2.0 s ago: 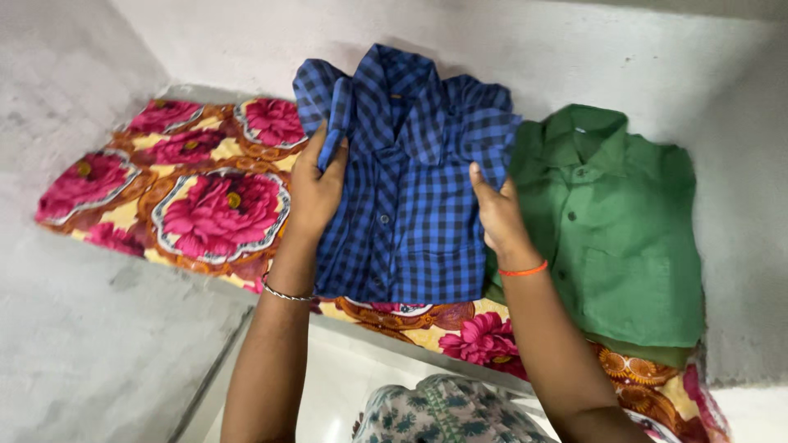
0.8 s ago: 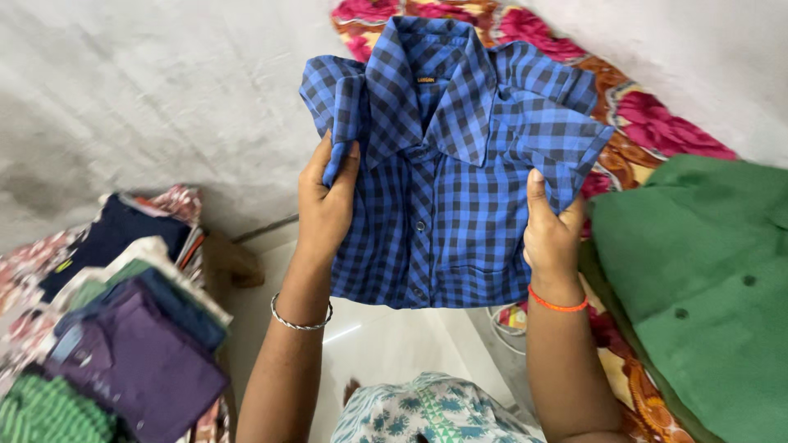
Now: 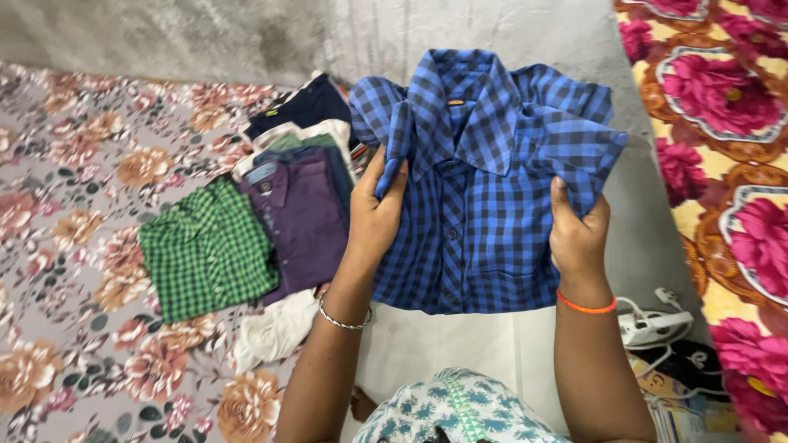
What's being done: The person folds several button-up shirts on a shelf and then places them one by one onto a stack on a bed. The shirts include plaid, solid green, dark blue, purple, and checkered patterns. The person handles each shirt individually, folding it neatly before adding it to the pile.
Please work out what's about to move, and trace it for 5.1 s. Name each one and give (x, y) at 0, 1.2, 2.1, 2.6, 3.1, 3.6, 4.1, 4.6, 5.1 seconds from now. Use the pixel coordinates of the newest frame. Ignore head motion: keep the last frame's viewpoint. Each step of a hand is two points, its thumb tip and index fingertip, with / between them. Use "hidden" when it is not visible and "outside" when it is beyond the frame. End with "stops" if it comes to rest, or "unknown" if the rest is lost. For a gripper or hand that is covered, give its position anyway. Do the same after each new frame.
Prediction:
blue checkered shirt: (474, 194) (242, 241) (181, 227) (190, 238) (211, 250) (217, 250) (214, 236) stops
left hand: (406, 168)/(398, 143) (193, 240)/(176, 226) (153, 246)/(151, 253) (170, 267)/(160, 262) (210, 309)/(188, 313) (204, 321)/(192, 328) (230, 293)/(194, 288) (302, 258)/(274, 235) (393, 266)/(387, 230)
right hand: (557, 182)/(557, 170) (288, 203)/(282, 198) (237, 225)/(237, 224) (249, 241)/(249, 238) (257, 257)/(265, 237) (283, 278)/(284, 272) (291, 273)/(292, 265) (320, 259)/(316, 238) (393, 265)/(396, 234)

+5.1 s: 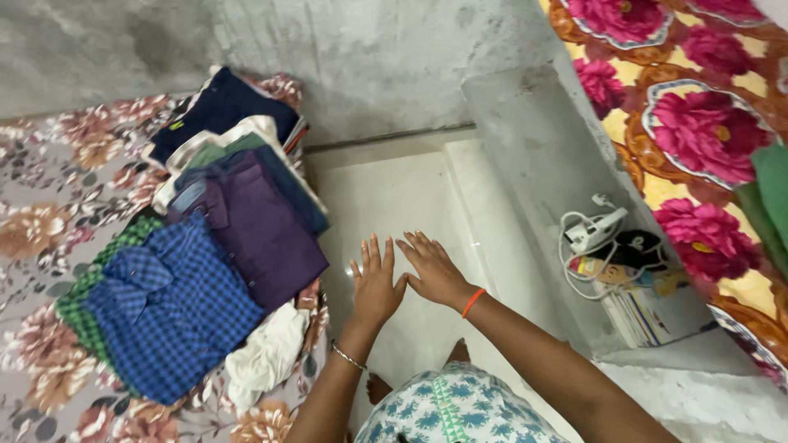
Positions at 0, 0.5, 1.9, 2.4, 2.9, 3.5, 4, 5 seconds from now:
light green shirt: (774, 191) (774, 191) (774, 191) outside outside outside outside outside
left hand: (405, 278)/(387, 239) (488, 242)/(494, 204) outside outside outside outside outside outside
right hand: (406, 277)/(399, 241) (497, 242)/(501, 205) outside outside outside outside outside outside

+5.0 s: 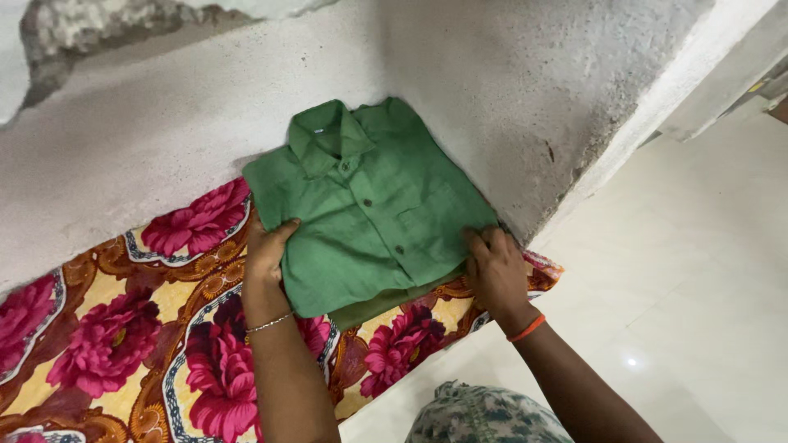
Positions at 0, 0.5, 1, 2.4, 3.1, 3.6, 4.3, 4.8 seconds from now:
light green shirt: (367, 215) (375, 209) (367, 217) (332, 234) (331, 234) (317, 238) (306, 246) (312, 241)
left hand: (298, 222)/(282, 198) (299, 225)/(284, 201) (296, 227)/(282, 204) (278, 213)/(264, 193) (293, 219)/(273, 196) (293, 216)/(273, 190) (292, 216)/(269, 188) (288, 217)/(266, 197)
right hand: (472, 256)/(465, 230) (456, 251)/(495, 208) (481, 196)/(453, 189) (382, 163)/(386, 152) (379, 165)/(379, 160) (364, 217)/(358, 170) (363, 208)/(339, 173) (350, 200)/(356, 162)

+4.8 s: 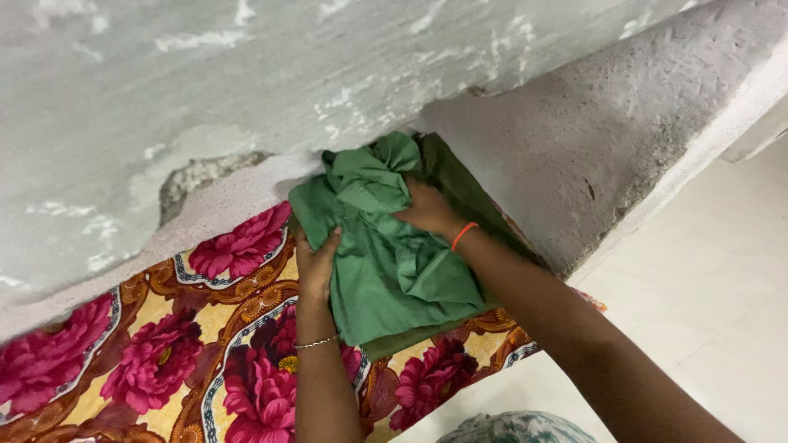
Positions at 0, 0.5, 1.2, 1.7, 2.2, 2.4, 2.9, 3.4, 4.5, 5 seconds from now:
light green shirt: (379, 246) (383, 242) (345, 328) outside hidden hidden hidden hidden hidden hidden
left hand: (338, 232)/(316, 214) (323, 238)/(306, 221) (252, 372)/(204, 354) outside unknown
right hand: (392, 215)/(397, 181) (412, 197)/(405, 180) (393, 273)/(381, 247) outside outside unknown

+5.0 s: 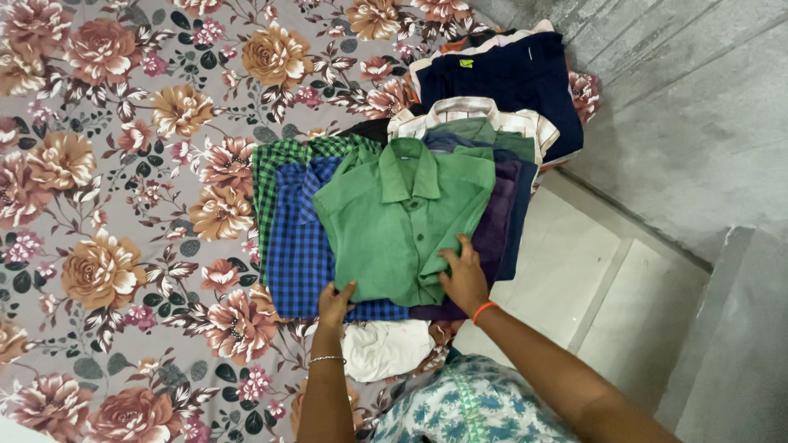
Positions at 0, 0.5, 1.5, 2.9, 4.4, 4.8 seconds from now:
light green shirt: (400, 225) (414, 235) (446, 241) hidden hidden hidden
left hand: (353, 282)/(349, 286) (349, 285)/(338, 278) (498, 354)/(483, 309) outside outside outside
right hand: (441, 277)/(440, 255) (517, 284)/(502, 275) (525, 359)/(526, 326) outside outside outside

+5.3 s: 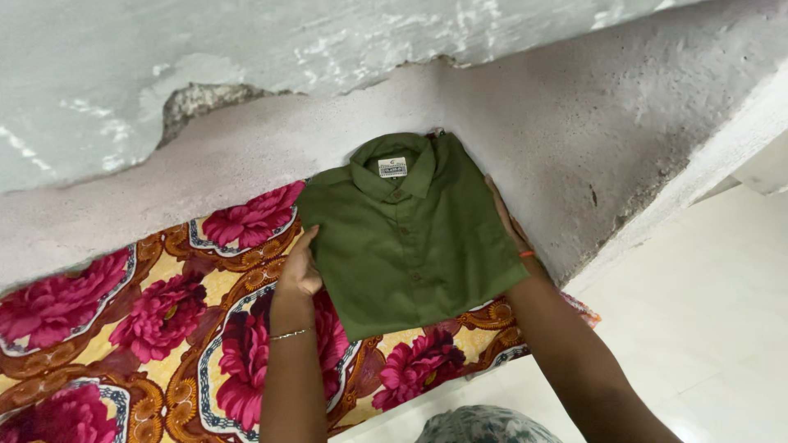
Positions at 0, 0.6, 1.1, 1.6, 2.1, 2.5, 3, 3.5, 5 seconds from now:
olive green shirt: (404, 240) (397, 237) (392, 243) (368, 259) (371, 260) (362, 262) (268, 400) outside hidden
left hand: (316, 228)/(329, 225) (326, 215)/(327, 204) (337, 218)/(329, 201) (329, 230)/(307, 205) (322, 239)/(314, 222) (301, 250)/(292, 231) (163, 409)/(129, 382) outside unknown
right hand: (459, 185)/(437, 186) (441, 184)/(434, 183) (429, 184)/(433, 169) (400, 236)/(381, 202) (401, 214)/(410, 191) (407, 217)/(409, 195) (352, 307)/(347, 255) outside unknown

